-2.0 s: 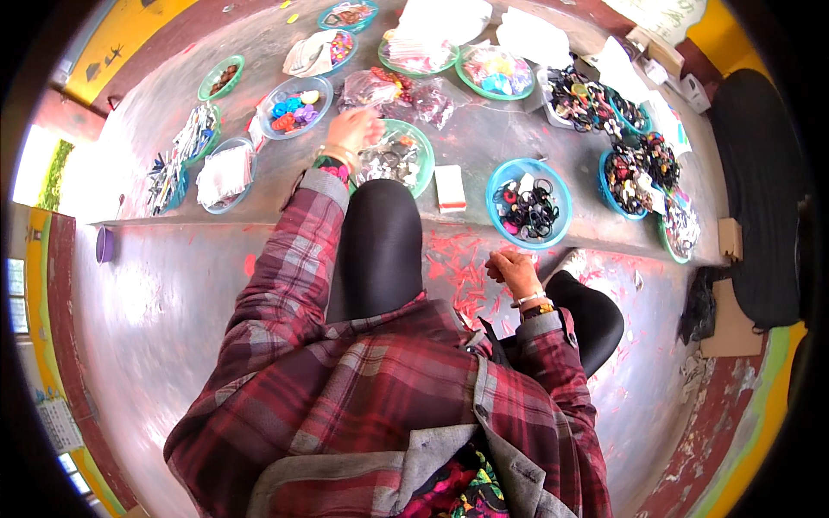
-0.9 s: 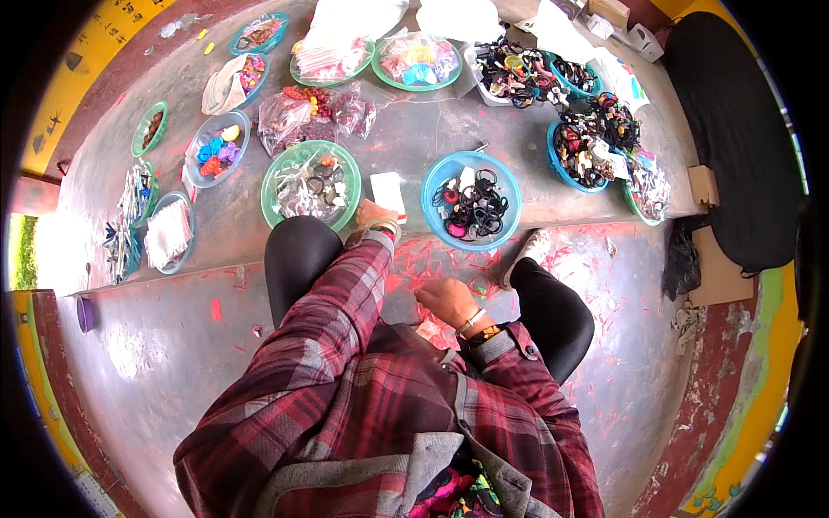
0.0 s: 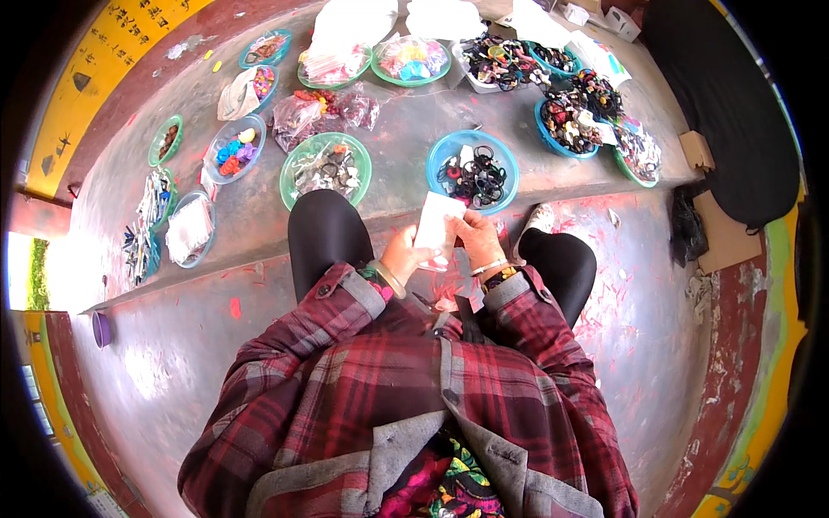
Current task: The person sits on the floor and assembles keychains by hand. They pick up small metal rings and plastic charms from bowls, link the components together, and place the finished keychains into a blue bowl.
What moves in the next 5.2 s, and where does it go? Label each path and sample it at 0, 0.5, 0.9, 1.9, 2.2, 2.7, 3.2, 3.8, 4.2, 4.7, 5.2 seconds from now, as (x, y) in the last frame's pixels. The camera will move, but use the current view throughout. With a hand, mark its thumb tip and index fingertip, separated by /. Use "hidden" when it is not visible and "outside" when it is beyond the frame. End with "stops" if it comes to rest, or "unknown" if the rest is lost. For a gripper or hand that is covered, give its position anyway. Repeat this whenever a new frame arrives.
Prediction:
stack of clear plastic bags with red strip: (437, 229) (433, 242) (434, 241) (432, 244) (433, 243) (433, 239) (439, 239) (441, 243) (429, 236) (405, 192) (402, 189)
single clear plastic bag with red strip: hidden hidden hidden hidden hidden hidden hidden (454, 240) (481, 208) (462, 219) (456, 204)
left hand: (438, 247)/(439, 232) (435, 240)/(436, 238) (436, 239)/(437, 239) (437, 237)/(441, 233) (440, 242)/(444, 239) (436, 235)/(441, 232) (443, 243)/(448, 233) (448, 255)/(454, 241) (430, 240)/(433, 229) (401, 200)/(401, 194) (453, 215)/(460, 208)
right hand: (450, 216)/(446, 213) (447, 226)/(459, 229) (449, 224)/(457, 229) (449, 231)/(453, 226) (445, 235)/(450, 231) (446, 232)/(445, 230) (448, 232)/(448, 227) (466, 218)/(467, 215) (506, 200)/(499, 204) (487, 210)/(482, 212) (481, 208)/(482, 206)

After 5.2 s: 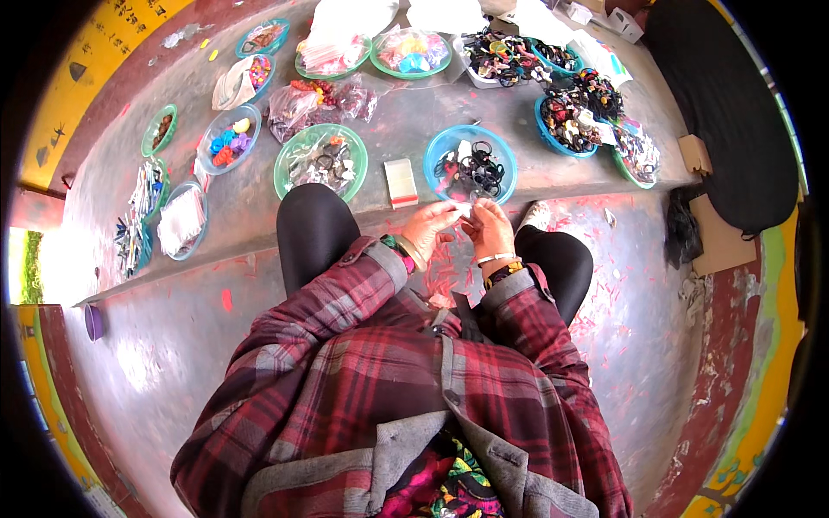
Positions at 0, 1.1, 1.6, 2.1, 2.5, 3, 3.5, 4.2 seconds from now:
single clear plastic bag with red strip: (455, 199) (443, 206) stops
left hand: (451, 211)/(458, 204) (432, 214)/(438, 217) (433, 215)/(438, 217) (434, 216)/(440, 218) (433, 216)/(441, 217) (435, 218)/(440, 220) (435, 216)/(426, 218) (439, 221)/(438, 222)
right hand: (479, 205)/(480, 203) (447, 224)/(445, 225) (449, 227)/(448, 225) (448, 230)/(452, 230) (445, 234)/(453, 232) (445, 234)/(450, 232) (439, 236)/(442, 232) (442, 232)/(450, 234)

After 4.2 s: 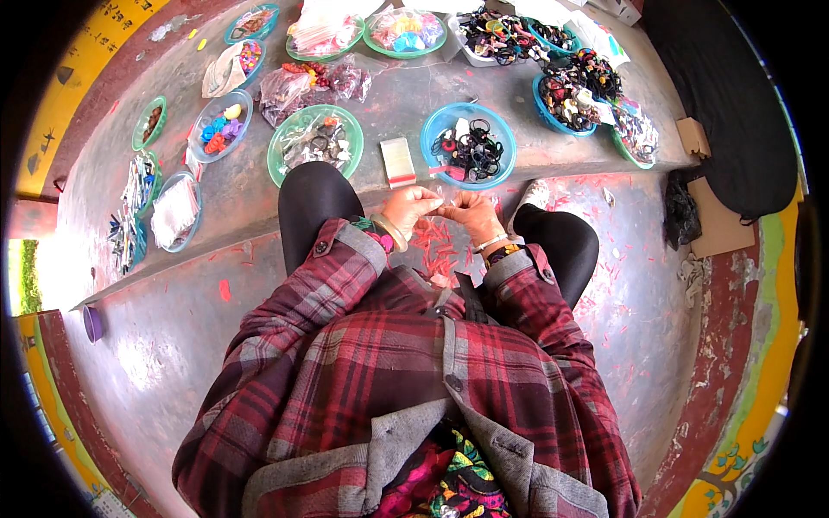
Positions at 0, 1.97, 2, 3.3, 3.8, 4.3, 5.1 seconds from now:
single clear plastic bag with red strip: (442, 189) (439, 195) (440, 196) (421, 212) (439, 205) (429, 184) (395, 158)
left hand: (439, 199)/(438, 200) (428, 189)/(437, 189) (428, 189)/(437, 188) (434, 221)/(446, 204) (432, 216)/(443, 201) (426, 192)/(438, 179) (386, 143)/(399, 144)
right hand: (442, 211)/(450, 212) (465, 191)/(453, 196) (464, 193)/(451, 198) (434, 219)/(433, 214) (453, 203)/(450, 199) (443, 192)/(427, 182) (468, 113)/(460, 102)

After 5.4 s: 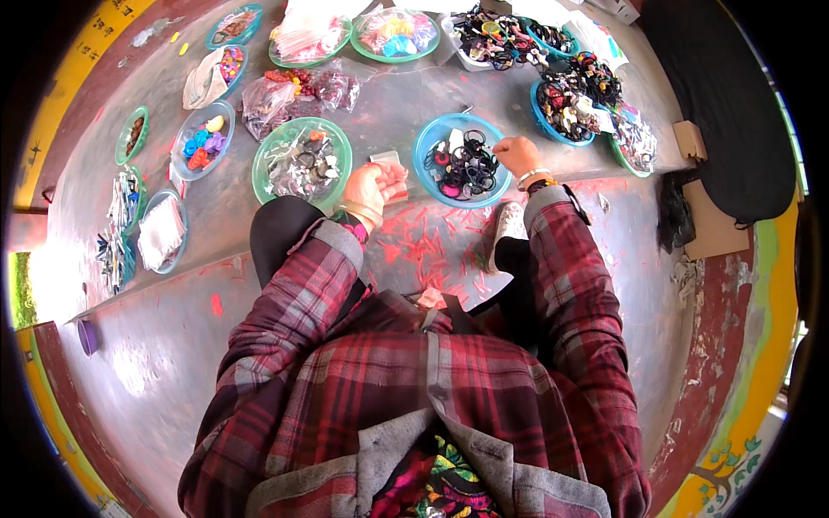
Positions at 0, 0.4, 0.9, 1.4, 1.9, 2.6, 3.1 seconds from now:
single clear plastic bag with red strip: (392, 179) (399, 178) (406, 186) (424, 225) (426, 247) (427, 252) (411, 240)
black elastic loop with charm: hidden hidden (486, 160) (447, 202) (448, 230) (453, 240) (430, 244)
left hand: (382, 169)/(395, 168) (391, 169)/(402, 173) (401, 177)/(412, 180) (409, 216)/(424, 217) (419, 253)/(433, 250) (420, 258)/(434, 255) (411, 239)/(421, 237)
right hand: (502, 152)/(496, 151) (489, 172)/(491, 169) (484, 156)/(488, 162) (468, 193)/(459, 194) (456, 212)/(450, 225) (445, 219)/(443, 224) (439, 235)/(427, 225)

